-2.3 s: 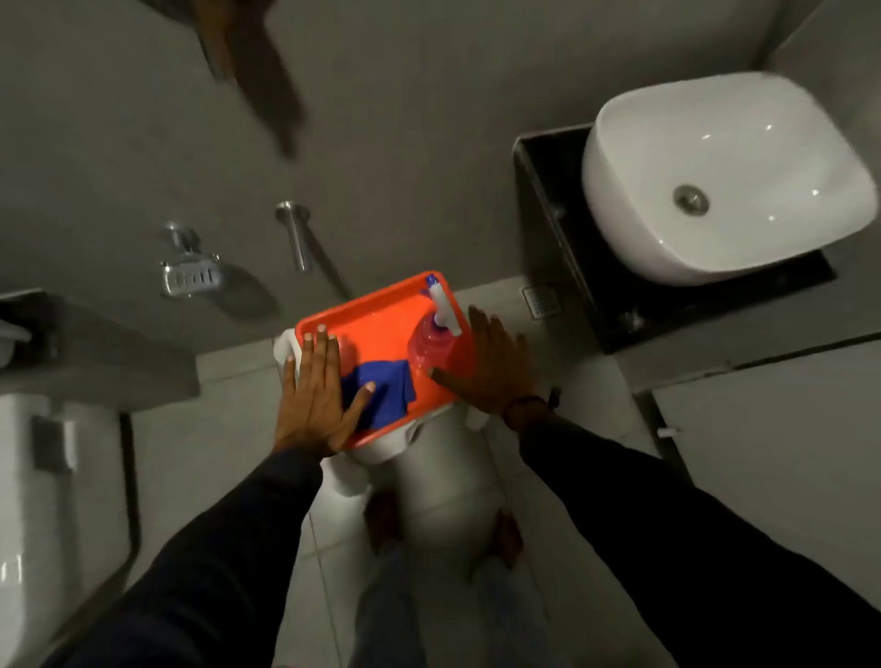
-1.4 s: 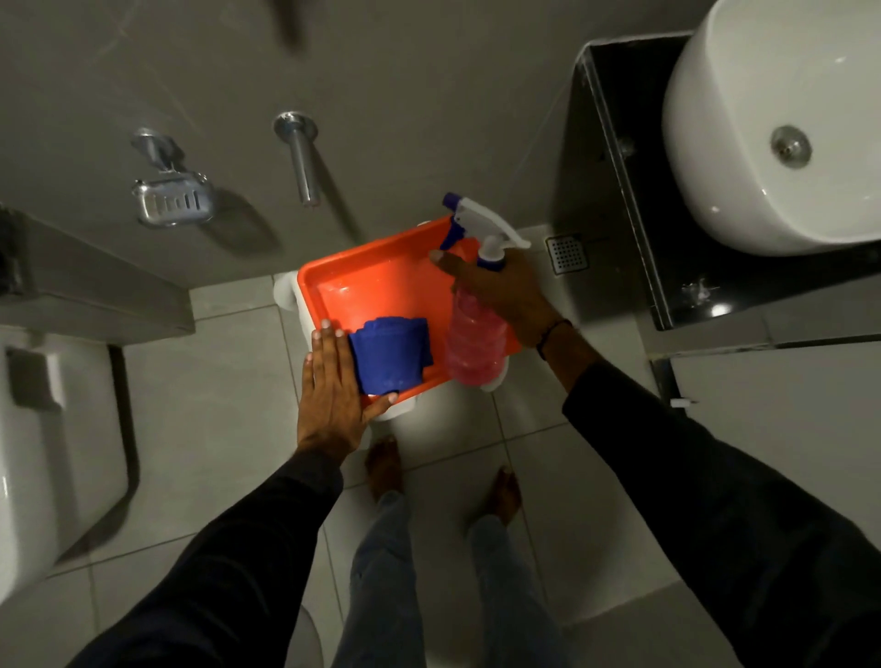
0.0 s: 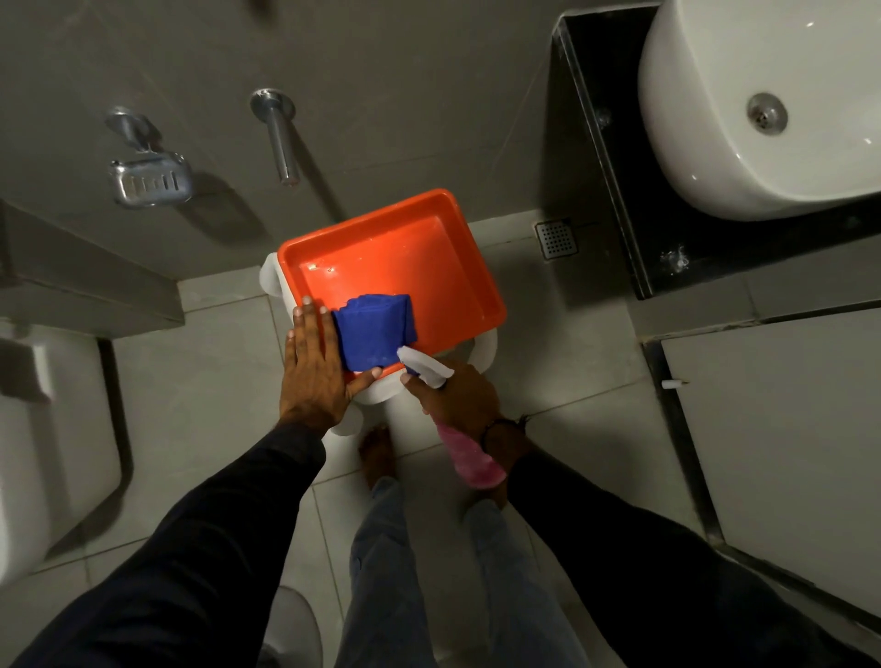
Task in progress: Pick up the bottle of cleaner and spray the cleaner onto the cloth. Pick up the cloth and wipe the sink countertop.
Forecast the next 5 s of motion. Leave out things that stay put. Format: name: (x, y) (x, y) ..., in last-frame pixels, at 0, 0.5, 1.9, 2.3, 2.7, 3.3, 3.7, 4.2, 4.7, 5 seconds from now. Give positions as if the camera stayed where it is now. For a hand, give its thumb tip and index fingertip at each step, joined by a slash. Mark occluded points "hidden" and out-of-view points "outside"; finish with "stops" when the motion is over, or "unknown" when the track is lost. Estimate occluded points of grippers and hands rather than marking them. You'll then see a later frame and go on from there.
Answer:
pink spray bottle of cleaner: (458, 428) (468, 425) (442, 270) stops
folded blue cloth: (373, 331) (373, 331) (373, 331) (377, 330) (377, 328) (609, 359) (690, 289) (690, 269) (672, 264) (678, 269)
left hand: (381, 371)/(323, 311) (382, 371)/(323, 311) (370, 353)/(329, 306) (361, 327)/(352, 294) (357, 326)/(354, 316) (599, 354)/(581, 338) (683, 280)/(663, 268) (667, 264)/(637, 248) (681, 299)/(685, 242) (700, 288)/(683, 244)
right hand: (404, 377)/(416, 388) (415, 372)/(438, 378) (424, 309)/(464, 299) (382, 336)/(403, 330) (399, 336)/(408, 337) (644, 367)/(635, 359) (714, 299)/(717, 291) (750, 256)/(753, 266) (809, 145)/(826, 108) (748, 147)/(775, 95)

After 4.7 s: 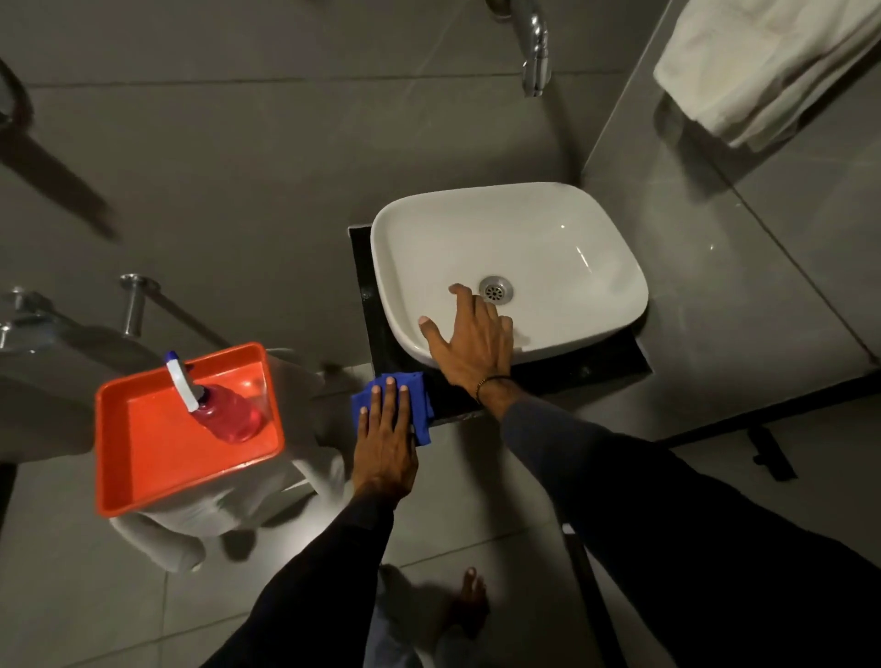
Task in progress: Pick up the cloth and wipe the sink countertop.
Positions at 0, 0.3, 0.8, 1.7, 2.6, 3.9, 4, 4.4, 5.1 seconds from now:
folded blue cloth: (392, 406) (392, 410) (370, 347) (358, 262) (362, 316) (397, 407) (400, 405) (400, 407) (510, 398)
left hand: (405, 437)/(400, 388) (411, 427)/(397, 390) (383, 362)/(376, 329) (365, 278)/(362, 251) (374, 340)/(372, 303) (359, 363)/(363, 324) (372, 331)/(378, 292) (412, 327)/(417, 289) (412, 325)/(408, 290)
right hand: (425, 322)/(452, 295) (404, 321)/(440, 284) (401, 311)/(444, 281) (404, 315)/(444, 282) (409, 314)/(445, 287) (380, 430)/(392, 411) (369, 422)/(386, 395) (377, 435)/(399, 392) (498, 416)/(513, 379)

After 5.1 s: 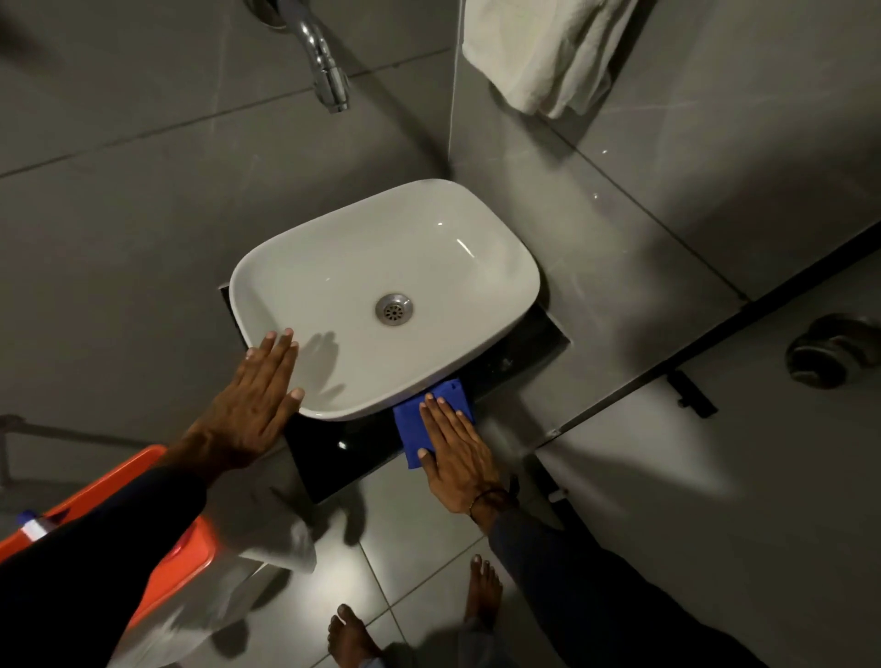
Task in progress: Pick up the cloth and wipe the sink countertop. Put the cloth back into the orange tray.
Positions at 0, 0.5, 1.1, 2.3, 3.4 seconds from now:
folded blue cloth: (434, 421) (546, 348) (484, 393) (294, 526) (63, 596)
left hand: (297, 389)/(286, 348) (298, 389)/(284, 346) (294, 391)/(281, 348) (265, 551)/(275, 532) (19, 602)/(38, 569)
right hand: (428, 444)/(433, 399) (536, 364)/(541, 328) (469, 415)/(477, 375) (316, 507)/(323, 497) (76, 624)/(81, 626)

